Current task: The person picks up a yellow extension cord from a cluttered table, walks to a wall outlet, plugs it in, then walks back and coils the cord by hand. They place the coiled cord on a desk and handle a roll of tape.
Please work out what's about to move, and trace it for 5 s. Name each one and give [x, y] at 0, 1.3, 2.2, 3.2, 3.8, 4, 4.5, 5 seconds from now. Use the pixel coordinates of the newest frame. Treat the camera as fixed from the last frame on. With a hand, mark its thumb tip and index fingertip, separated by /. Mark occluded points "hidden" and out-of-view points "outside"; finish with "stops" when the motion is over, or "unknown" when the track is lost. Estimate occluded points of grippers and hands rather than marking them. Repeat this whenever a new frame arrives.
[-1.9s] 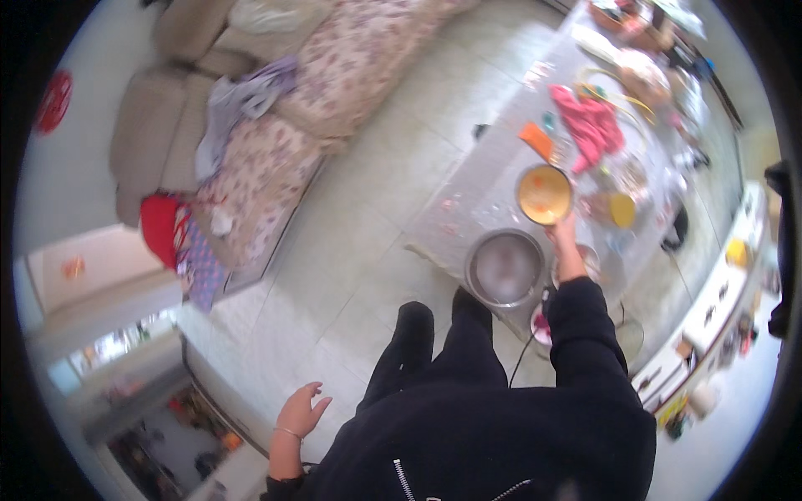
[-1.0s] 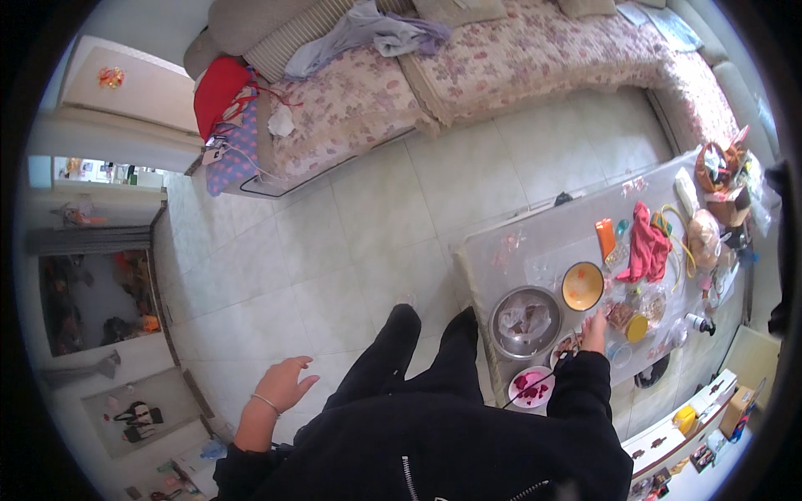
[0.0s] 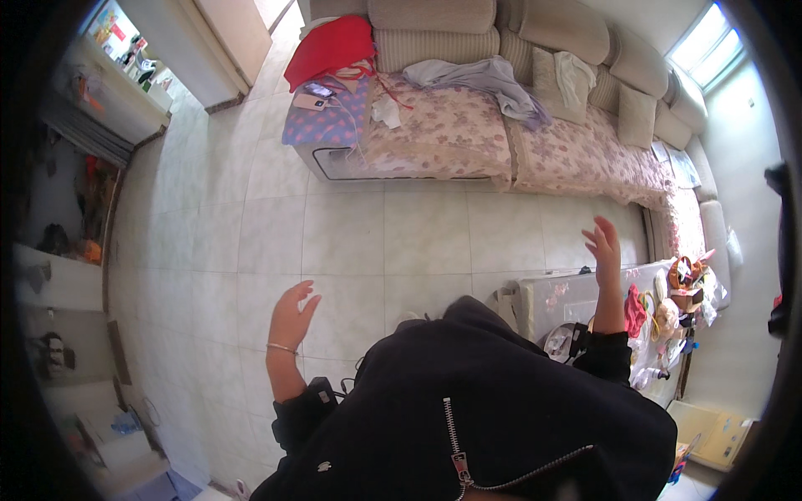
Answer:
left hand: [318, 298]/[311, 284] outside [231, 5]/outside [216, 18]/outside [212, 29]/[197, 29] [210, 60]/[206, 60] [263, 106]/[260, 104] [320, 122]/[313, 127]
right hand: [598, 228]/[598, 217] [445, 104]/[445, 108] [440, 112]/[440, 115] [437, 114]/[437, 117] [430, 105]/[429, 106] [423, 97]/[422, 99] [409, 108]/[407, 108] [397, 146]/[393, 145]

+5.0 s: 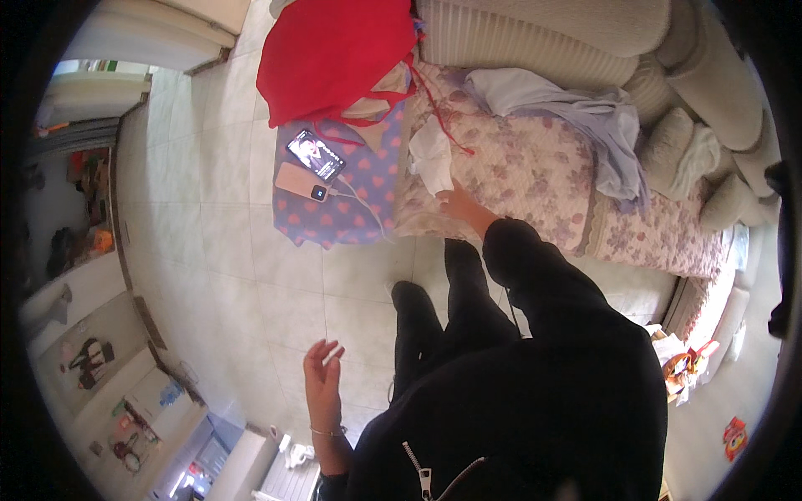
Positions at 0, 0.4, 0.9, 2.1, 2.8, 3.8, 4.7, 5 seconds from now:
white tissue: [431, 154] [430, 160] [445, 178] [551, 455] [598, 450] [654, 376] [717, 230] [701, 246]
left hand: [333, 360]/[323, 340] [344, 347]/[335, 332] [345, 337]/[334, 311] [579, 441]/[571, 429] [578, 455]/[606, 439] [657, 375]/[663, 373] [713, 239]/[714, 220] [726, 255]/[728, 240]
right hand: [442, 205]/[436, 197] [444, 207]/[446, 191] [438, 198]/[438, 196] [567, 436]/[558, 425] [597, 440]/[608, 425] [658, 385]/[654, 368] [648, 383]/[642, 381] [656, 383]/[650, 383]

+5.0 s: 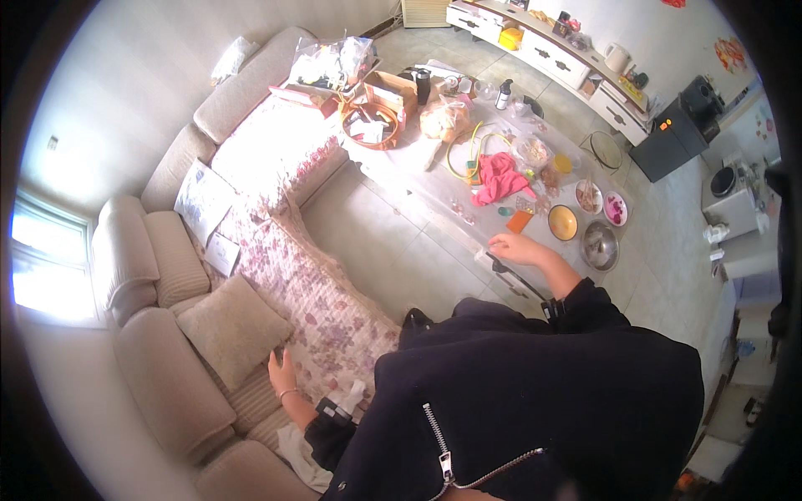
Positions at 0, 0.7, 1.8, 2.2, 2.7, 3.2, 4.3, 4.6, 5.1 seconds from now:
orange power strip with yellow cord: [476, 153] [476, 153] [476, 153] [476, 153] [476, 153] [476, 153] [474, 168] [477, 154] [548, 113]
left hand: [289, 349]/[271, 349] [301, 251]/[300, 248] [346, 216]/[342, 213] [355, 208]/[349, 205] [384, 182]/[380, 180] [394, 173]/[389, 170] [345, 196]/[344, 199] [357, 185]/[357, 187] [440, 143]/[441, 123]
right hand: [490, 250]/[489, 241] [506, 251]/[505, 244] [524, 242]/[522, 236] [534, 235]/[532, 229] [552, 236]/[551, 231] [532, 219]/[531, 216] [469, 189]/[476, 181] [467, 175]/[477, 166] [554, 139]/[561, 130]

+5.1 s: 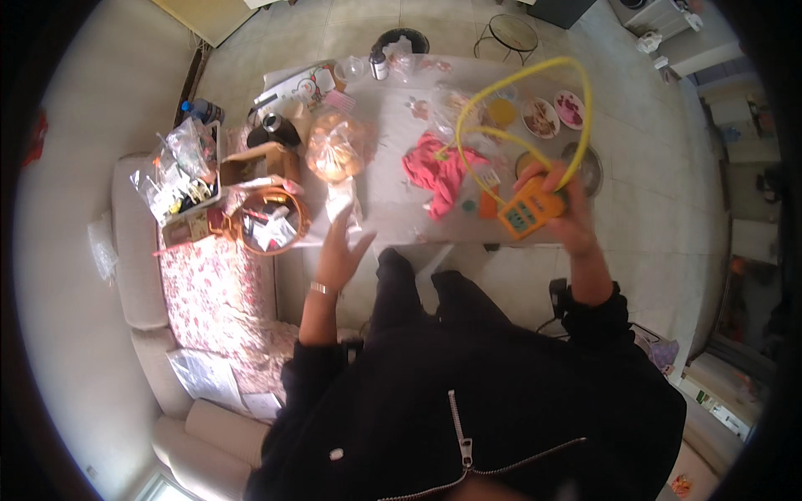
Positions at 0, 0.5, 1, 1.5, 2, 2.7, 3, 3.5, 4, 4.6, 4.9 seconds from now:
orange power strip with yellow cord: [531, 200] [683, 265] [667, 306] [631, 334] [518, 340] [453, 314] [460, 324] [466, 332] [473, 308] [302, 362] [290, 418]
left hand: [372, 236]/[351, 204] [424, 254]/[413, 255] [384, 295]/[420, 308] [396, 365]/[427, 331] [418, 344]/[426, 320] [442, 329]/[431, 294] [446, 331]/[437, 301] [457, 356]/[454, 308] [468, 342]/[472, 287] [315, 364]/[305, 352] [293, 417]/[286, 425]
right hand: [547, 223]/[546, 187] [714, 262]/[712, 231] [688, 266]/[683, 239] [661, 295]/[654, 265] [549, 338]/[544, 297] [468, 332]/[465, 292] [473, 358]/[471, 316] [487, 319]/[477, 283] [536, 311]/[479, 252] [443, 278]/[419, 263] [415, 290]/[400, 273]

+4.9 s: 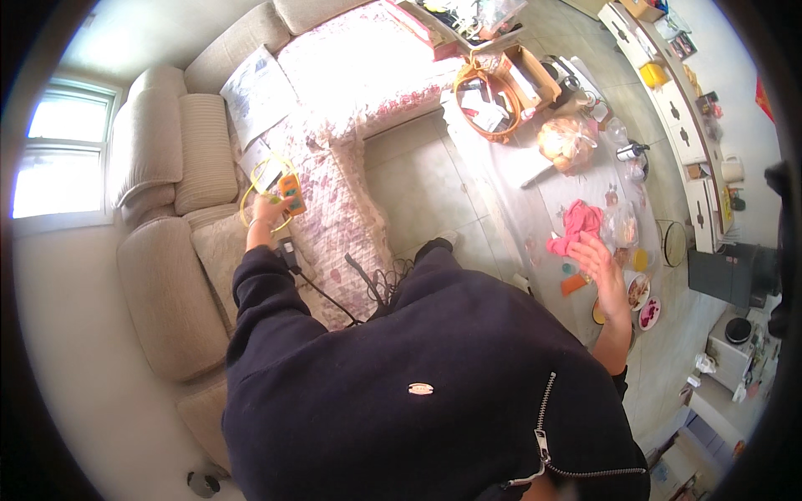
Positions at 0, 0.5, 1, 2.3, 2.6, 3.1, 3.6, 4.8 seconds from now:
left hand: [287, 198]/[269, 196] [283, 189]/[274, 173] [527, 110]/[533, 109] [618, 265]/[628, 252] [661, 335]/[652, 340] [633, 431]/[629, 431] [655, 452]/[661, 448] [754, 310]/[748, 311]
right hand: [611, 251]/[585, 236] [611, 271]/[593, 254] [607, 316]/[611, 298] [580, 454]/[566, 450] outside outside outside [739, 353]/[737, 353]

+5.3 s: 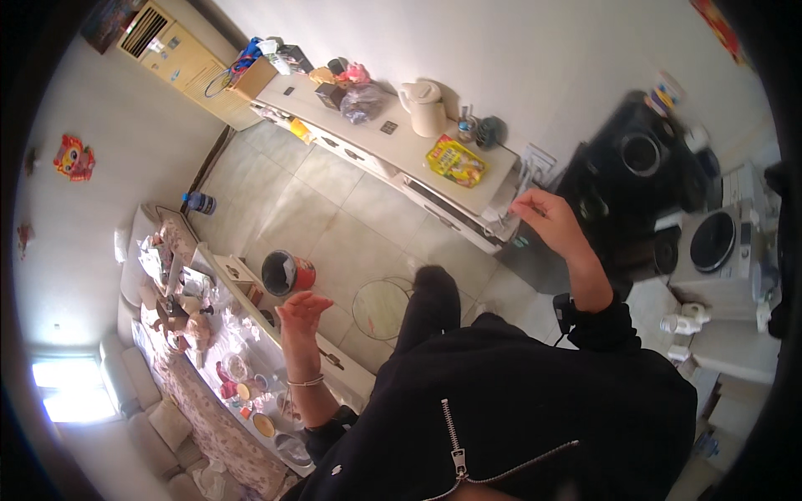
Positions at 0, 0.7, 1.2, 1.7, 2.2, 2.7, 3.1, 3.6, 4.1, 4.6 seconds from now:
blue badminton racket: [221, 81] [221, 81] [221, 81] [221, 81] [221, 81] [221, 79] [245, 36] [247, 42] [241, 48] [225, 52]
coiled yellow extension cord with red plug: hidden [228, 83] [228, 83] [228, 83] [228, 83] [228, 83] [228, 83] [230, 81] [194, 57] [185, 50]
left hand: [275, 304]/[308, 293] [214, 187]/[220, 185] [170, 178]/[175, 178] [150, 154]/[154, 155] [207, 110]/[210, 117] [199, 89]/[207, 88] [235, 96]/[240, 91] [229, 87]/[230, 87] [187, 63]/[188, 62] [177, 51]/[178, 55]
right hand: [518, 209]/[515, 211] [314, 88]/[316, 91] [236, 77]/[238, 77] [227, 79]/[229, 79] [231, 95]/[230, 90] [225, 86]/[223, 77] [245, 43]/[248, 42] [248, 47]/[253, 47] [241, 53]/[246, 51] [220, 59]/[224, 61]

